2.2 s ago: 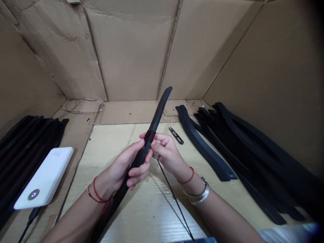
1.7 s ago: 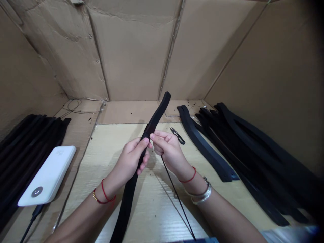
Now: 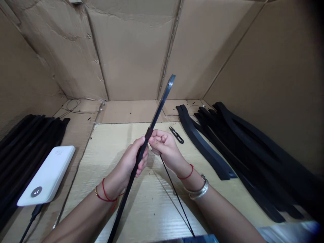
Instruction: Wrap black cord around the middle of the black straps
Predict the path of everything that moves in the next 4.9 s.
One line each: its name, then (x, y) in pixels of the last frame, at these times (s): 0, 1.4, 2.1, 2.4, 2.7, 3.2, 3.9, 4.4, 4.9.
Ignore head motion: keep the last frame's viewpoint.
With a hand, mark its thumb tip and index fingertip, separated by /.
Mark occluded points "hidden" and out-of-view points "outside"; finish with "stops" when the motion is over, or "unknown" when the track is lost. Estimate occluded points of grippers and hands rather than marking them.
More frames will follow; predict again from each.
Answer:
curved black strap: (140, 154) (140, 152) (142, 155) (146, 157) (144, 144) (140, 153) (143, 156) (144, 146) (139, 147)
left hand: (145, 136)/(146, 155) (146, 133)/(150, 143) (146, 138)/(154, 156) (145, 135)/(155, 157) (153, 138)/(151, 150) (143, 130)/(151, 146) (143, 138)/(150, 166) (157, 147)/(151, 149) (144, 151)/(140, 151)
right hand: (148, 137)/(149, 141) (150, 133)/(152, 139) (153, 139)/(144, 138) (151, 138)/(151, 145) (147, 137)/(151, 144) (149, 136)/(149, 141) (151, 146)/(142, 141) (150, 137)/(145, 137) (151, 136)/(152, 145)

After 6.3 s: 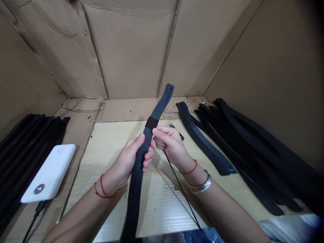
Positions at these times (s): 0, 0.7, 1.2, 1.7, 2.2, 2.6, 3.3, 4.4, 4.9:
curved black strap: (142, 150) (141, 147) (141, 148) (140, 147) (146, 150) (143, 141) (141, 142) (141, 149) (141, 149)
thin black cord: (178, 182) (176, 182) (183, 187) (182, 190) (180, 182) (182, 184) (181, 182) (180, 182) (177, 182)
left hand: (146, 132)/(155, 145) (142, 132)/(149, 146) (140, 133)/(150, 146) (141, 132)/(149, 143) (149, 141)/(151, 158) (151, 137)/(150, 150) (151, 137)/(145, 155) (142, 133)/(144, 158) (139, 131)/(145, 157)
right hand: (152, 128)/(157, 142) (151, 132)/(150, 140) (152, 130)/(148, 139) (152, 130)/(148, 137) (151, 137)/(149, 141) (147, 131)/(153, 144) (149, 136)/(154, 147) (151, 137)/(161, 149) (150, 136)/(154, 147)

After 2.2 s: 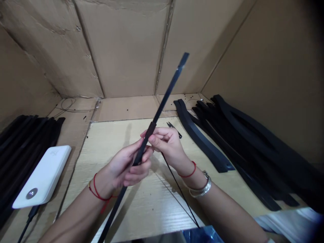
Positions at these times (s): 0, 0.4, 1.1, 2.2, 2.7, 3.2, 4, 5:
curved black strap: (142, 150) (139, 141) (137, 142) (137, 148) (136, 149) (139, 142) (136, 149) (139, 145)
left hand: (145, 140)/(147, 158) (148, 136)/(146, 149) (147, 136)/(141, 154) (138, 132)/(140, 158) (135, 130)/(141, 157) (149, 138)/(145, 143) (141, 131)/(149, 140) (155, 146)/(144, 149)
right hand: (146, 136)/(145, 140) (143, 130)/(149, 143) (145, 136)/(150, 146) (146, 137)/(158, 148) (146, 135)/(150, 146) (147, 128)/(143, 131) (147, 129)/(145, 132) (148, 127)/(145, 128)

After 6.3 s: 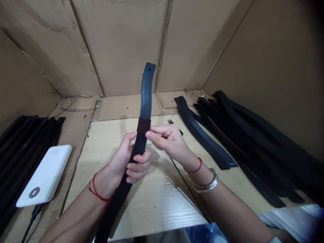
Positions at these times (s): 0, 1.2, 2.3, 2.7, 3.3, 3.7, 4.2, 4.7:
thin black cord: (184, 181) (181, 179) (183, 183) (180, 180) (182, 183) (182, 180) (178, 180) (176, 178)
left hand: (141, 133)/(135, 158) (139, 132)/(148, 148) (147, 133)/(151, 147) (139, 128)/(145, 144) (140, 133)/(140, 153) (150, 135)/(151, 145) (154, 150)/(144, 153) (144, 134)/(139, 149)
right hand: (144, 133)/(138, 136) (149, 128)/(149, 138) (144, 127)/(150, 137) (145, 128)/(151, 138) (148, 131)/(140, 135) (148, 129)/(142, 133) (146, 131)/(139, 131) (143, 130)/(149, 139)

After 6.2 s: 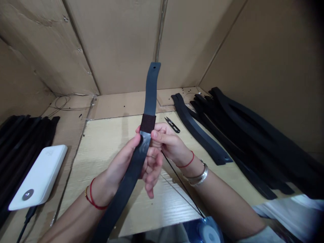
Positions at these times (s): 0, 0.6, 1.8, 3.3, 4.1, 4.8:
curved black strap: (140, 152) (137, 147) (132, 148) (127, 146) (134, 148) (117, 142)
thin black cord: (180, 180) (176, 178) (180, 184) (174, 181) (180, 182) (159, 159)
left hand: (143, 131)/(162, 163) (144, 129)/(142, 147) (135, 127)/(130, 159) (132, 128)/(135, 145) (137, 128)/(146, 150) (121, 119)/(123, 139)
right hand: (148, 131)/(141, 138) (152, 120)/(139, 127) (137, 132)/(141, 144) (138, 129)/(142, 144) (140, 132)/(146, 146) (151, 160)/(146, 165)

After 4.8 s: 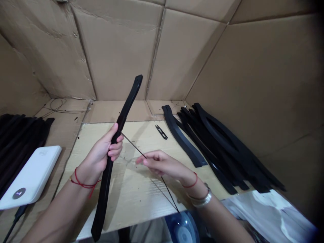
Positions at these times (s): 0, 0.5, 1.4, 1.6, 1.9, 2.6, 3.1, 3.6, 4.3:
curved black strap: (113, 143) (118, 146) (111, 141) (113, 141) (119, 145) (123, 149) (130, 145) (126, 151) (137, 144)
thin black cord: (148, 159) (185, 157) (149, 158) (140, 171) (138, 173) (148, 177) (151, 176) (151, 177) (156, 175)
left hand: (118, 123)/(119, 141) (122, 126)/(122, 145) (116, 121)/(117, 139) (119, 123)/(120, 139) (126, 127)/(126, 144) (119, 124)/(134, 139) (137, 137)/(133, 141) (136, 134)/(138, 145) (139, 138)/(142, 149)
right hand: (141, 159)/(137, 164) (199, 166)/(206, 174) (143, 133)/(144, 129) (119, 136)/(121, 135) (128, 135)/(130, 139) (132, 136)/(130, 132) (135, 131)/(142, 138) (138, 130)/(141, 139) (144, 126)/(148, 133)

